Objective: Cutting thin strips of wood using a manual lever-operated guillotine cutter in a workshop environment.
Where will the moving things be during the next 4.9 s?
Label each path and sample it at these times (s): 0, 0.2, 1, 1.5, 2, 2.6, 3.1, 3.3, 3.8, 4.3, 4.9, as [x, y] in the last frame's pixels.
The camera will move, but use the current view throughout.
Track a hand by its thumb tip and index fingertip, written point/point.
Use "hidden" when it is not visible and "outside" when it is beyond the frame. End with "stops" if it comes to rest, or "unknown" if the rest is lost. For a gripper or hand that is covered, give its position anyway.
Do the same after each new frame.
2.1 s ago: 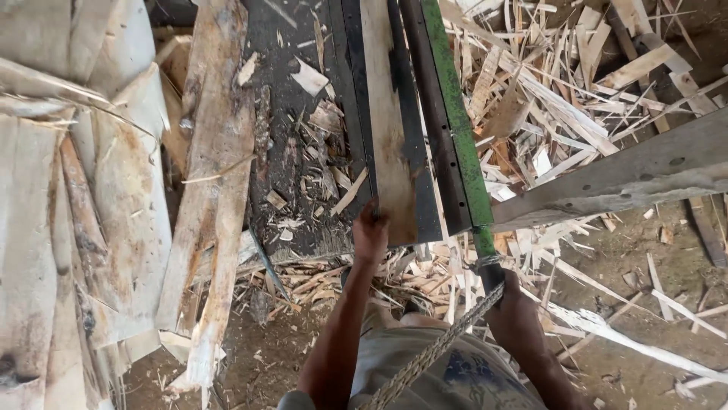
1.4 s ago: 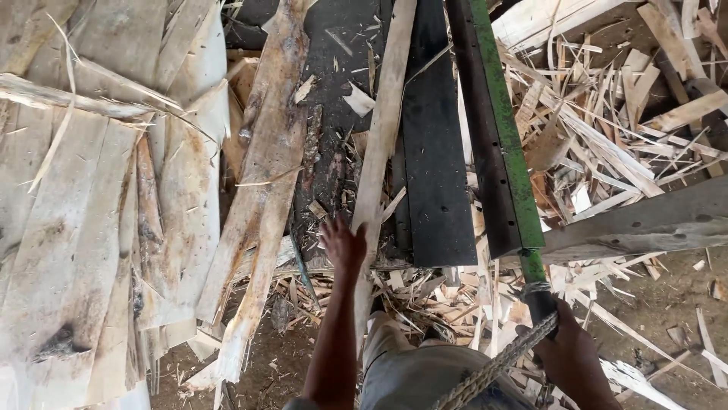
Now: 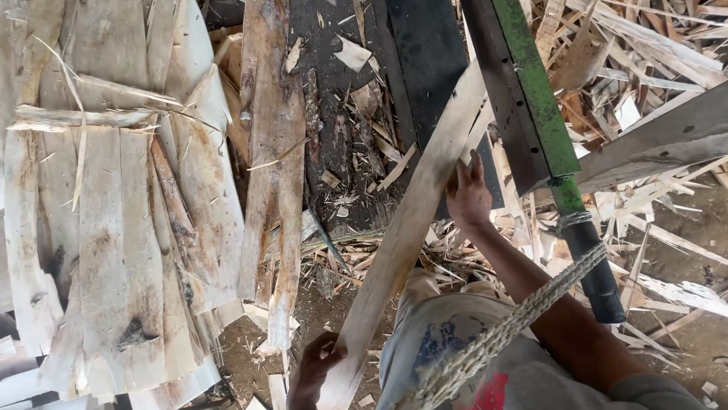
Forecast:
green guillotine cutter lever: [529, 85] [529, 85] [529, 85] [529, 85] [499, 78] [485, 98] [489, 72] [493, 72] [500, 78] [505, 79] [498, 86]
long narrow wood strip: [409, 222] [414, 215] [299, 232] [294, 232] [255, 183] [258, 183] [324, 126] [337, 112] [340, 102] stops
thin wood offcut: [478, 131] [480, 138] [500, 254] hidden hidden hidden hidden hidden hidden hidden hidden
left hand: [345, 351]/[344, 343] [362, 323]/[361, 312] [296, 227]/[305, 237] [308, 218]/[311, 220] [254, 177]/[244, 180] [274, 176]/[264, 175] [341, 147]/[343, 140] [337, 183]/[316, 171] [296, 244]/[265, 239] [319, 253]/[293, 240] [325, 257]/[301, 245]
right hand: [452, 179]/[460, 160] [446, 190]/[448, 187] [527, 315]/[529, 314] [611, 267]/[573, 227] [553, 269]/[568, 216] [521, 265]/[538, 237] [535, 265]/[556, 236] [531, 255]/[549, 232] [536, 254]/[550, 230] [527, 254]/[546, 231] [523, 256]/[543, 230]

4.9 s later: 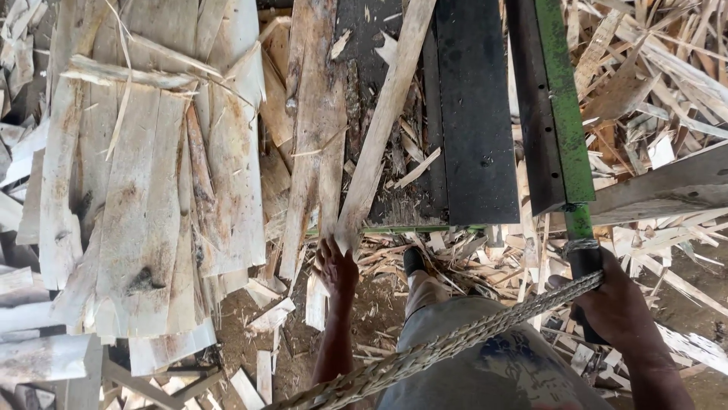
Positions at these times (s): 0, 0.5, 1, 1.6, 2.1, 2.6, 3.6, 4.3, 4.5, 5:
green guillotine cutter lever: [560, 102] [565, 98] [548, 78] [545, 78] [544, 79] [540, 85] [534, 104] [528, 97] [526, 98] [504, 117]
long narrow wood strip: [387, 108] [388, 139] [466, 108] [466, 104] [479, 106] [484, 96] [496, 110] [485, 104] [484, 105] [477, 119]
left hand: [350, 251]/[329, 235] [376, 246]/[371, 237] [472, 241]/[457, 218] [490, 249]/[463, 217] [485, 251]/[471, 214] [490, 230]/[476, 194] [483, 215]/[482, 192] [486, 208]/[475, 178] [487, 207]/[475, 177] [480, 209]/[478, 183]
right hand: [556, 277]/[580, 256] [568, 284]/[578, 258] [568, 289]/[581, 257] [564, 291]/[576, 254] [567, 295]/[580, 254] [569, 292]/[583, 252] [542, 286]/[563, 259] [545, 287]/[572, 257] [546, 286]/[573, 258] [539, 283]/[545, 274]

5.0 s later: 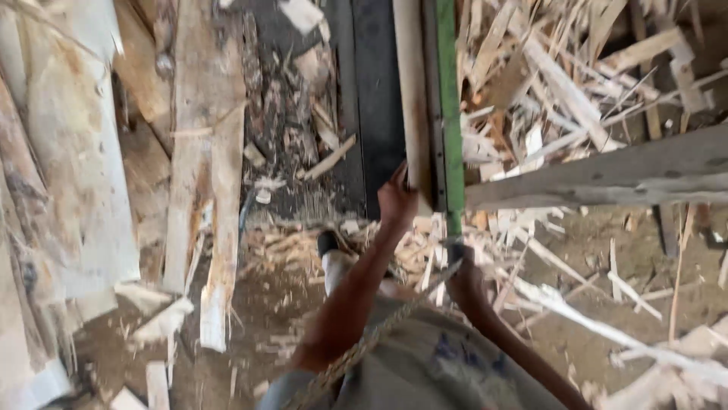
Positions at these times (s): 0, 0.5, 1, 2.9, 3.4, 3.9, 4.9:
green guillotine cutter lever: [446, 102] [521, 89] [433, 215] stops
long narrow wood strip: [413, 97] [420, 88] [410, 125] [295, 122] [238, 173] [66, 242] hidden
left hand: [411, 198]/[410, 169] [404, 220]/[402, 200] [397, 246]/[394, 228] [306, 234]/[308, 227] [263, 231]/[269, 210] [20, 303]/[16, 287] [239, 297]/[232, 272]
right hand: [457, 272]/[463, 263] [468, 282]/[484, 259] [468, 273]/[450, 251] [328, 288]/[327, 271] unknown

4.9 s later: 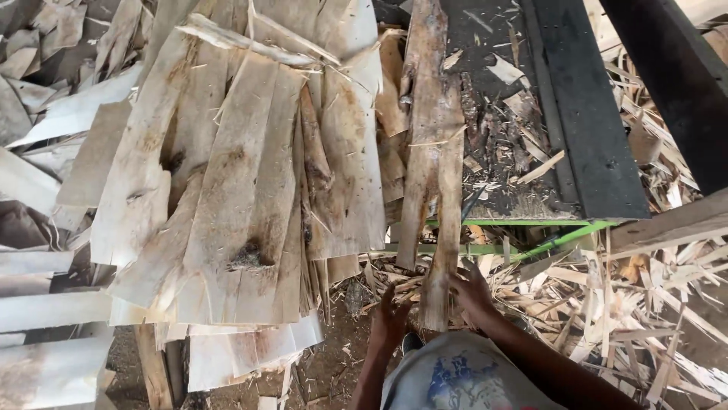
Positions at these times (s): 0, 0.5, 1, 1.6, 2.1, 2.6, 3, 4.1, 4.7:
wide forked wood veneer sheet: [435, 142] [432, 139] [393, 136] [461, 136] [451, 102] [390, 211] [354, 256] hidden [443, 133]
jagged veneer scrap: hidden hidden hidden hidden hidden hidden [415, 157] [571, 197] [657, 189]
left hand: [407, 302]/[392, 285] [412, 259]/[402, 250] [399, 213]/[384, 205] [458, 190]/[460, 181] [441, 178]/[438, 173] [333, 301]/[332, 281] [303, 386]/[302, 381] unknown
right hand: [445, 271]/[463, 257] [443, 256]/[449, 234] [415, 297]/[412, 270] [440, 273]/[448, 252] [448, 273]/[466, 249] [446, 270]/[451, 255] [418, 222]/[425, 220] [555, 282]/[551, 290] [644, 283]/[669, 279]

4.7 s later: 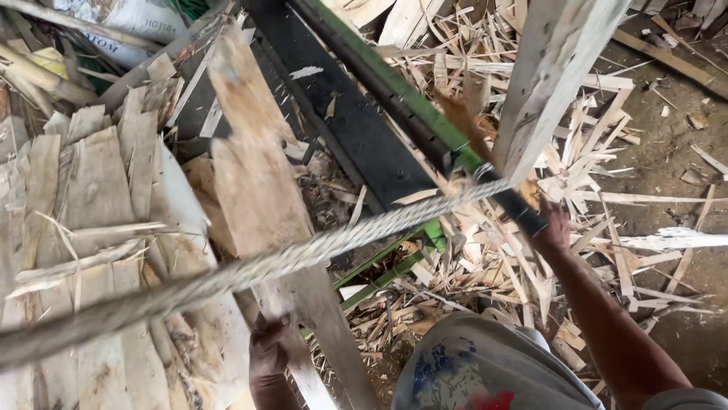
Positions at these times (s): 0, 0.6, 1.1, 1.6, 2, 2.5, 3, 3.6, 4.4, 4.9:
green guillotine cutter lever: [392, 85] [392, 85] [392, 85] [392, 85] [392, 85] [392, 85] [392, 85] [370, 102] [377, 136] [369, 119]
wide forked wood veneer sheet: [267, 211] [311, 208] [337, 185] [340, 183] [338, 176] [368, 158] [353, 148] [356, 154] [357, 159] [333, 178]
jagged veneer scrap: [475, 134] [456, 153] [456, 153] [456, 153] [456, 153] [456, 153] hidden hidden hidden hidden
left hand: [284, 322]/[277, 305] [322, 322]/[316, 300] [355, 242]/[346, 246] [373, 267]/[362, 265] [372, 244]/[361, 244] [396, 226]/[374, 219] [399, 230]/[375, 213] [393, 225]/[373, 212] [384, 215]/[366, 202] [355, 232]/[335, 227]
right hand: [523, 214]/[539, 197] [476, 280]/[469, 273] [488, 240]/[481, 232] [481, 231]/[475, 236] [477, 252]/[475, 250] [478, 234]/[475, 232] [507, 171]/[481, 185] [499, 234]/[495, 212] [483, 252]/[486, 231] [488, 240]/[486, 216]

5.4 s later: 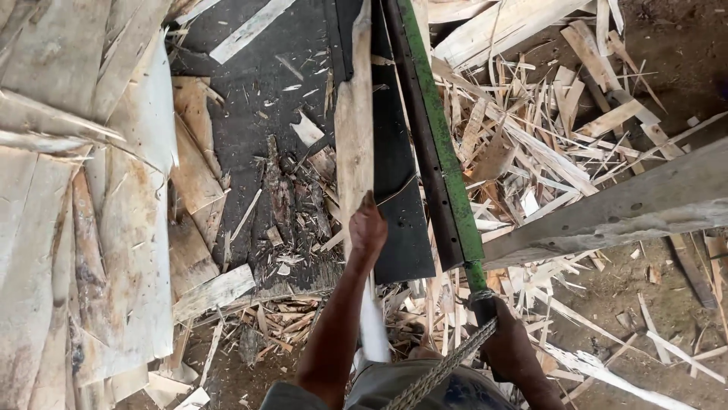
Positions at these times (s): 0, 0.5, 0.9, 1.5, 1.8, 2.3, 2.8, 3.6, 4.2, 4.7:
green guillotine cutter lever: [438, 142] [451, 143] [451, 145] [443, 151] [444, 148] [443, 148] [446, 153] [442, 155] [441, 155] [445, 160]
wide forked wood veneer sheet: [356, 159] [389, 164] [399, 163] [387, 162] [391, 148] [382, 149] [384, 150] [383, 144] [388, 139] [271, 192]
left hand: [374, 208]/[369, 195] [377, 212]/[363, 193] [393, 215]/[377, 193] [376, 211]/[364, 191] [376, 196]/[366, 178] [365, 197]/[356, 178] [368, 197]/[358, 179] [371, 190]/[360, 173] [383, 170]/[370, 170] [333, 204]/[328, 200]

